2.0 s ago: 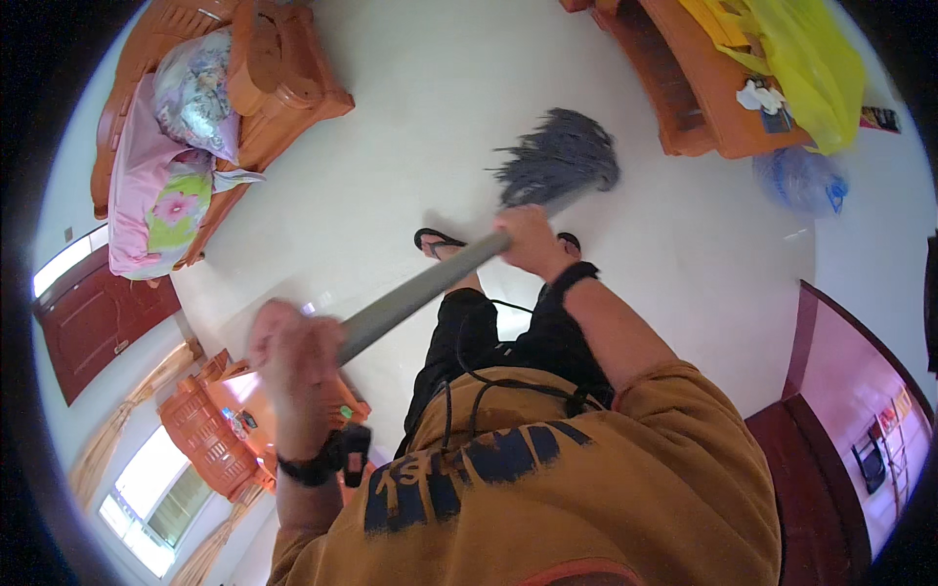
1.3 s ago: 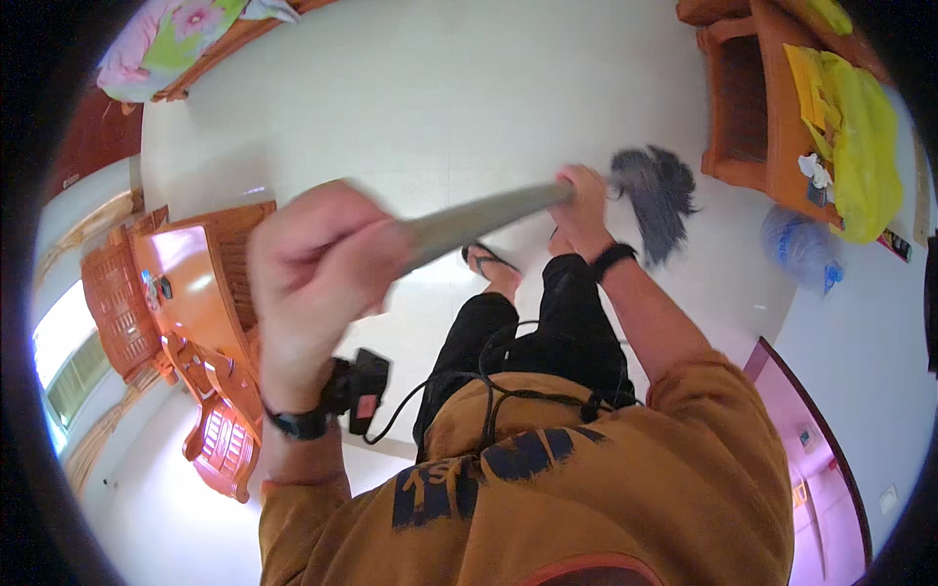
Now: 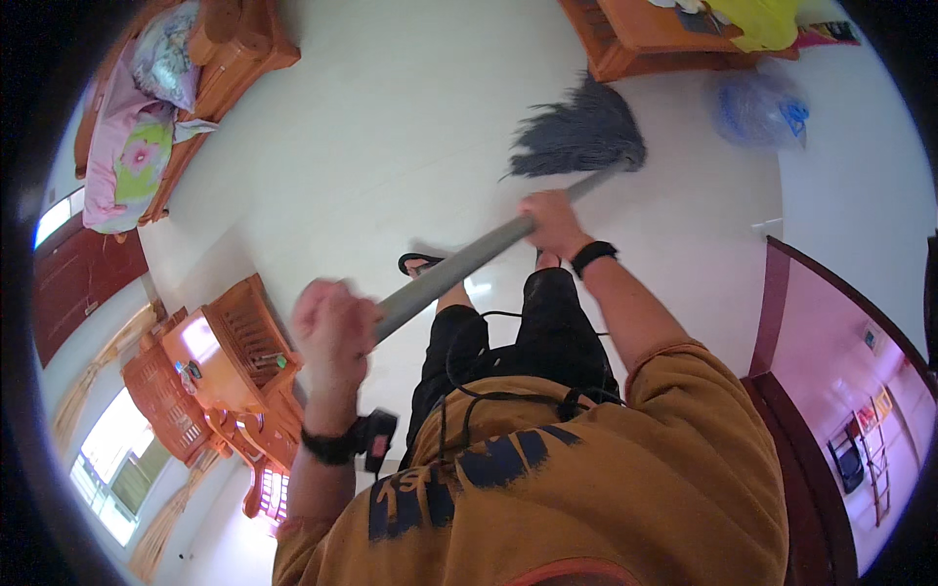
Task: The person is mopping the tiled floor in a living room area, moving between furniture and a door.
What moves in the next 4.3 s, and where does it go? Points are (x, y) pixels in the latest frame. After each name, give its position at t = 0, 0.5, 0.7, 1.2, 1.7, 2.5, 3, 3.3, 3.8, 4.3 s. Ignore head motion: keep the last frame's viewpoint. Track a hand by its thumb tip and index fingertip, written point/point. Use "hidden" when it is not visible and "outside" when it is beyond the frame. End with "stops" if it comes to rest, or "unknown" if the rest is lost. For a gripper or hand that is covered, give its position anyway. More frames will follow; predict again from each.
grey string mop: (519, 229) (567, 237) (434, 284) (273, 395) (308, 393) (570, 370) (349, 432) (314, 452) (342, 454) (456, 417)
left hand: (338, 285)/(341, 303) (464, 258)/(469, 270) (332, 371)/(335, 378) (275, 509)/(286, 511) (289, 522)/(300, 524) (504, 427)/(503, 432) (308, 521)/(316, 523) (322, 545)/(331, 545) (318, 561)/(329, 563) (366, 481)/(373, 483)
right hand: (529, 226)/(528, 217) (588, 222)/(588, 217) (482, 243)/(482, 238) (309, 391)/(308, 393) (335, 402)/(334, 404) (592, 330)/(592, 325) (380, 408)/(375, 407) (338, 447)/(337, 448) (363, 459)/(362, 459) (486, 377)/(484, 373)

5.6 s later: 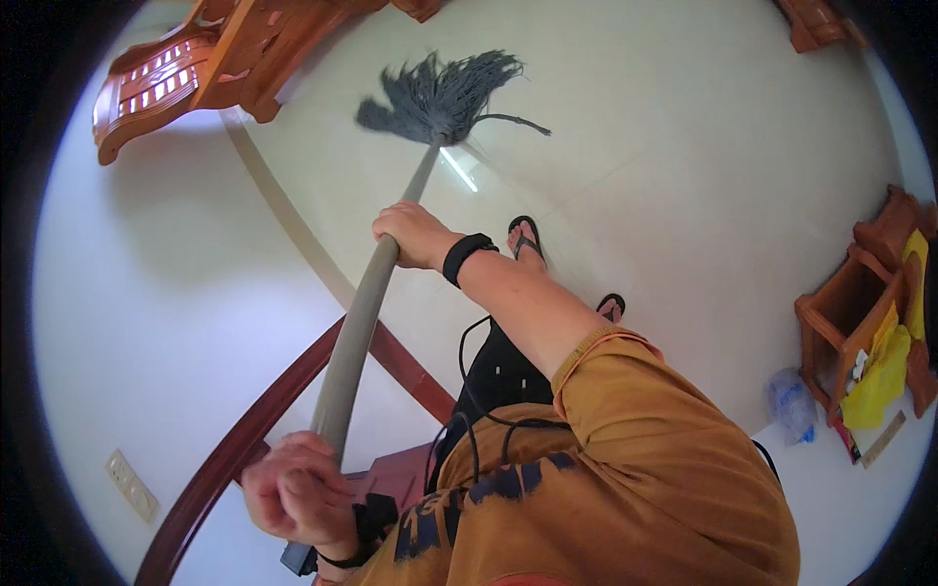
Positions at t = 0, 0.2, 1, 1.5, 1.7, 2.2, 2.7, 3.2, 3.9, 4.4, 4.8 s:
grey string mop: (413, 192) (496, 246) (659, 344) (296, 248) (259, 272) (334, 330) (593, 341) (603, 407) (423, 481) (519, 451) (720, 424)
left hand: (283, 469)/(306, 476) (273, 520)/(305, 528) (625, 405)/(615, 413) (242, 437)/(242, 436) (272, 437)/(269, 441) (260, 508)/(274, 511) (499, 444)/(503, 453) (497, 534)/(531, 522) outside outside (675, 510)/(666, 514)
right hand: (390, 243)/(388, 237) (438, 278)/(436, 275) (651, 307)/(656, 305) (345, 258)/(337, 252) (306, 285)/(296, 280) (352, 352)/(348, 352) (597, 291)/(598, 286) (611, 343)/(610, 341) (431, 470)/(427, 469) (492, 461)/(489, 457) (703, 381)/(704, 378)

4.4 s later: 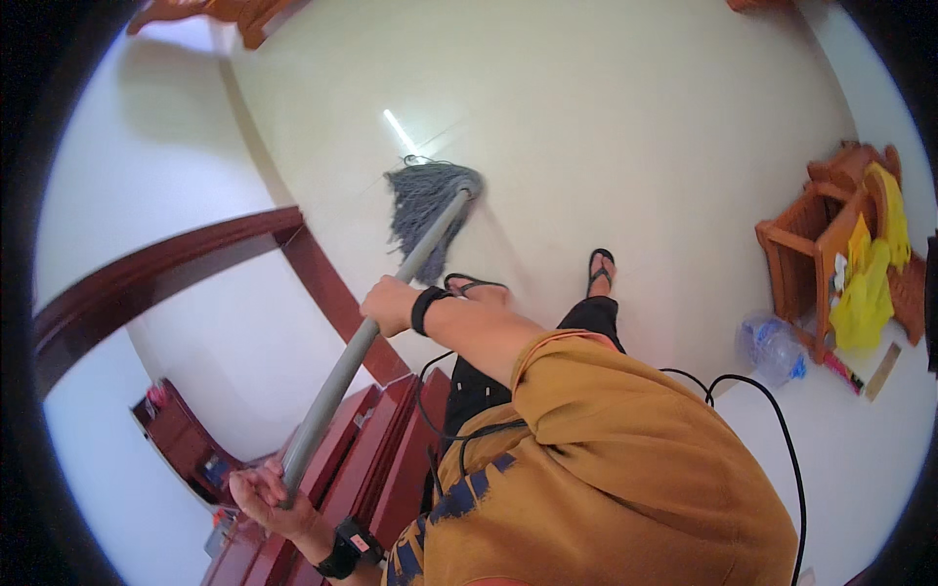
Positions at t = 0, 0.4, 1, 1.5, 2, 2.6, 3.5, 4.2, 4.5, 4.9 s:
grey string mop: (412, 267) (689, 236) (656, 305) (468, 452) (497, 446) (754, 346) (663, 391) (802, 389) (808, 371) (766, 331)
left hand: (231, 475)/(254, 487) (659, 259)/(646, 287) (619, 385)/(618, 394) outside outside (710, 432)/(707, 440) (580, 533)/(569, 533) (788, 400)/(783, 400) (799, 371)/(797, 363) (715, 383)/(708, 369)
right hand: (387, 322)/(383, 318) (656, 230)/(657, 225) (633, 281)/(636, 277) (473, 450)/(466, 451) (485, 459)/(477, 457) (693, 339)/(694, 335) (595, 398)/(595, 394) (745, 377)/(751, 367) (746, 392)/(747, 386) (760, 387)/(761, 383)

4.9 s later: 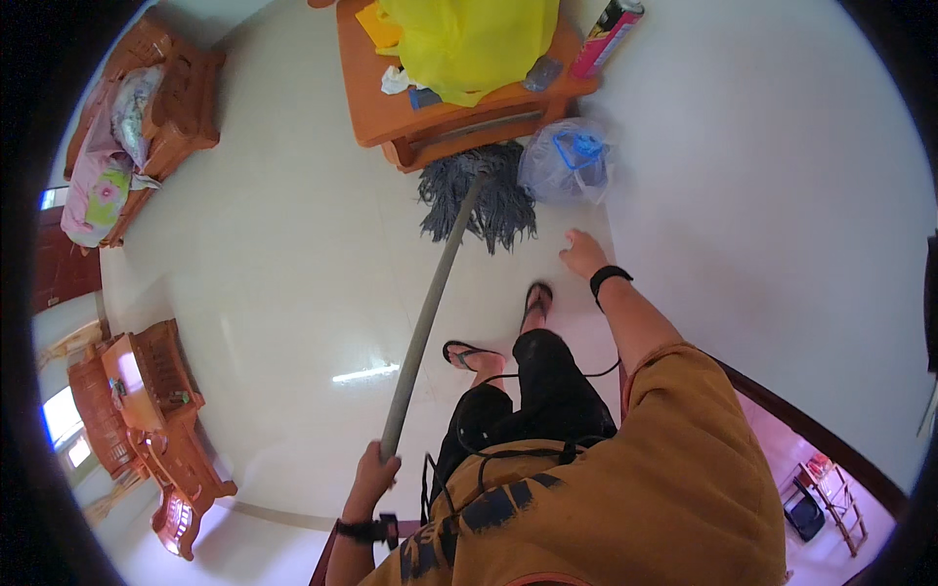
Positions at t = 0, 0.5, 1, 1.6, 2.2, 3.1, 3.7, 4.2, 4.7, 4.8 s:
grey string mop: (444, 272) (441, 297) (452, 246) (444, 257) (440, 384) (511, 388) (494, 404) (559, 339) (549, 435) (547, 443)
clear plastic water jug with blue cap: (566, 163) (566, 163) (570, 167) (575, 246) (595, 365) (619, 407) (623, 405) (629, 403) (625, 424) (622, 426)
left hand: (398, 459)/(389, 454) (384, 525)/(371, 522) (388, 453)/(375, 454) (390, 432)/(378, 430) (377, 548)/(363, 546) (439, 533)/(427, 527) (419, 567)/(408, 564) (516, 430)/(512, 434) (473, 553)/(463, 549) (451, 563)/(441, 556)
right hand: (561, 253)/(566, 237) (580, 214)/(588, 190) (603, 214)/(603, 210) (603, 282)/(605, 284) (612, 387)/(614, 387) (640, 427)/(638, 428) (648, 430)/(646, 430) (651, 431)/(651, 433) (641, 440)/(640, 441) (639, 441)/(638, 441)

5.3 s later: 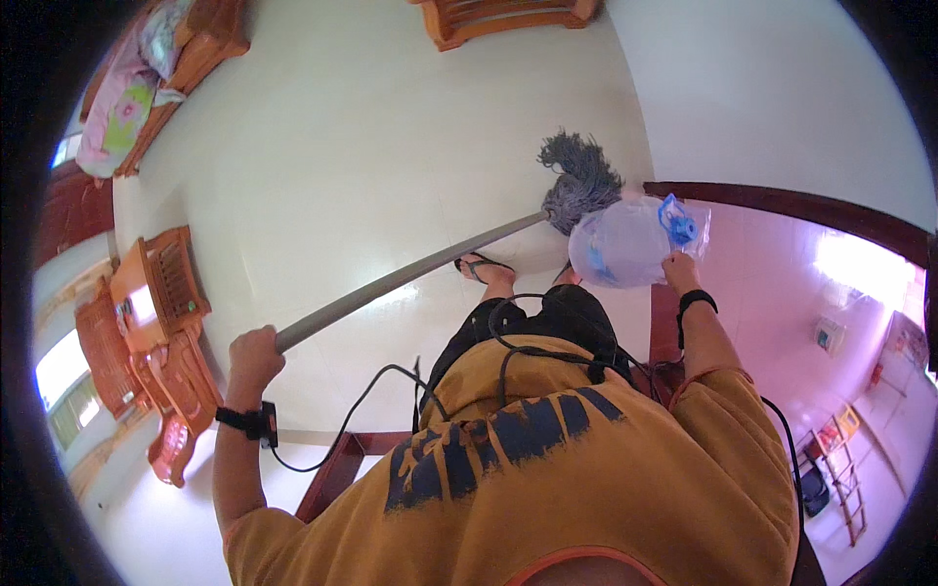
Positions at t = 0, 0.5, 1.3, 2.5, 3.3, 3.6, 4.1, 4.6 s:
grey string mop: (462, 249) (378, 327) (395, 316) (353, 377) (363, 397) (401, 334) (542, 279) (395, 447)
clear plastic water jug with blue cap: (633, 242) (569, 154) (583, 59) (583, 77) stops
left hand: (272, 347)/(270, 342) (307, 504)/(298, 501) (380, 528)/(364, 526) (372, 481)/(360, 490) (320, 496)/(327, 489) (285, 395)/(305, 390) (459, 294)/(470, 319) (390, 538)/(401, 543)
right hand: (666, 256)/(666, 258) (635, 136)/(639, 138) (602, 70)/(604, 73) (426, 312)/(396, 300) (386, 364)/(383, 359) (435, 309)/(431, 301) (568, 262)/(566, 254) (418, 393)/(412, 395)

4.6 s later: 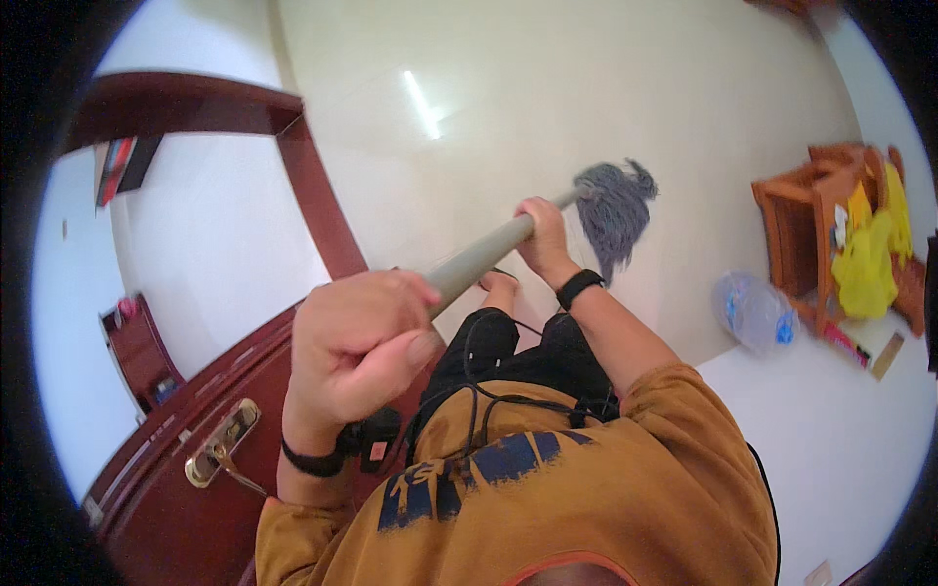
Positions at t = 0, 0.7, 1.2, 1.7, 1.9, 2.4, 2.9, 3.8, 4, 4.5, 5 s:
grey string mop: (516, 231) (356, 238) (329, 134) (305, 123) (292, 138) (288, 143) (300, 186) (388, 231) (403, 248) (415, 396) (473, 480)
dark red wooden door with metal handle: (242, 476) (242, 476) (282, 489) (313, 497) (320, 505) (484, 542) (572, 533) (611, 498) stops
left hand: (428, 334)/(405, 358) (194, 408)/(194, 406) (234, 453)/(245, 465) (233, 434)/(248, 451) (257, 439)/(273, 458) (512, 478)/(508, 495) (692, 454)/(684, 502) (638, 381)/(634, 372) (426, 422)/(404, 427) (413, 505)/(430, 500) (470, 518)/(476, 515)
right hand: (519, 222)/(522, 216) (352, 236)/(344, 232) (329, 171)/(323, 163) (315, 156)/(308, 153) (302, 164)/(297, 162) (301, 163)/(298, 162) (324, 203)/(317, 202) (398, 237)/(387, 241) (409, 245)/(397, 254) (437, 321)/(433, 327) (492, 434)/(494, 447)

